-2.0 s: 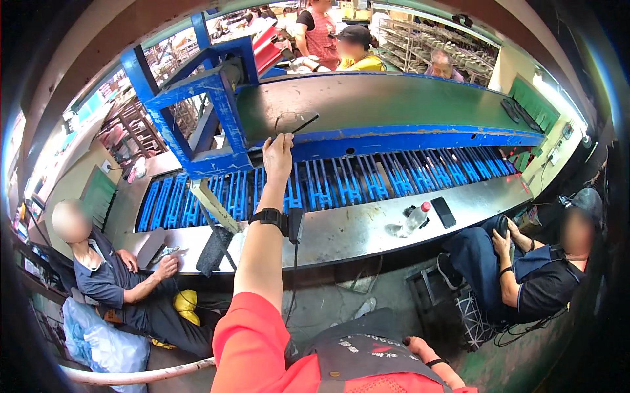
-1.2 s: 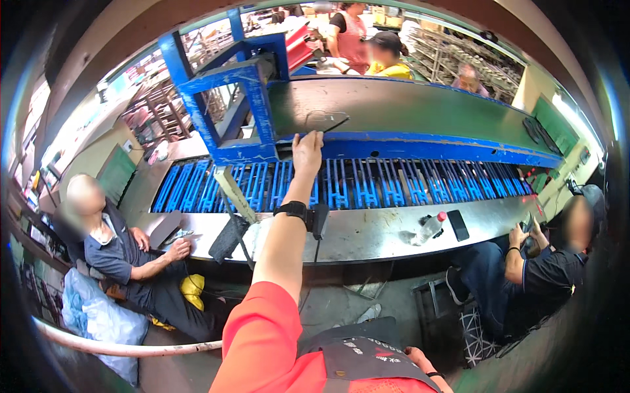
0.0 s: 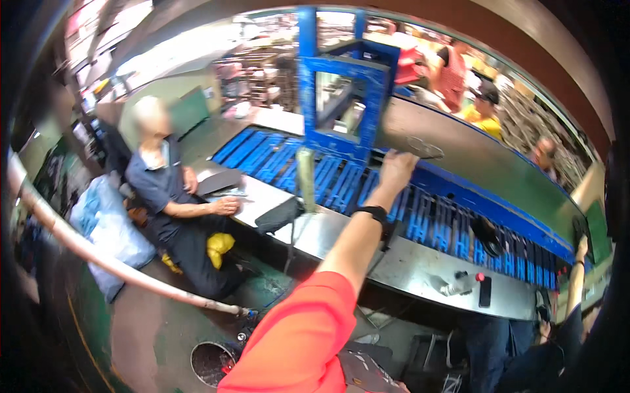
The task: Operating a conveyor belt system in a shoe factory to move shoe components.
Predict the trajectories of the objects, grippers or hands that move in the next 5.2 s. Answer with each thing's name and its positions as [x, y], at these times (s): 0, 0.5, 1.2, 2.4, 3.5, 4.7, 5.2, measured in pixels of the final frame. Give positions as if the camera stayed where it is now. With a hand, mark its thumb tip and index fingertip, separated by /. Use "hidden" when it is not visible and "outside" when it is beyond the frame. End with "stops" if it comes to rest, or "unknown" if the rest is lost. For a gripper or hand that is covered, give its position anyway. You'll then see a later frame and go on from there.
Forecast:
left hand: [415, 159]/[410, 165] [404, 155]/[403, 157] [401, 153]/[397, 159] [405, 155]/[402, 160] [405, 156]/[403, 156] stops
right hand: [388, 384]/[388, 382] [373, 388]/[373, 386] stops

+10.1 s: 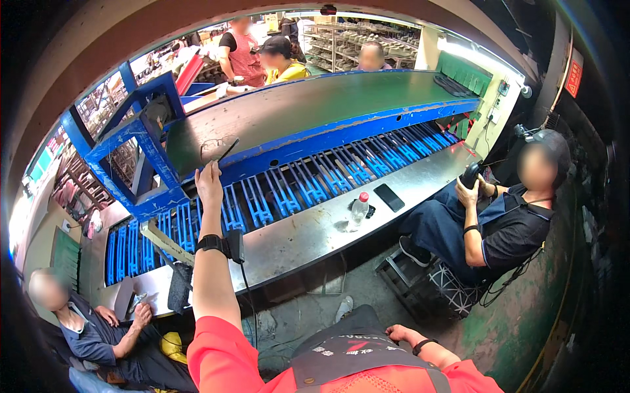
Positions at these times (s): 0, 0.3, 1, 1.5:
thin black brush-like tool: [218, 161] [218, 162] [217, 166] [278, 305]
left hand: [215, 164]/[216, 164] [216, 164]/[216, 164] [220, 169]/[225, 168] [279, 314]/[285, 311]
right hand: [388, 338]/[384, 336] [387, 339]/[383, 338] [387, 327]/[388, 326] [368, 308]/[368, 305]

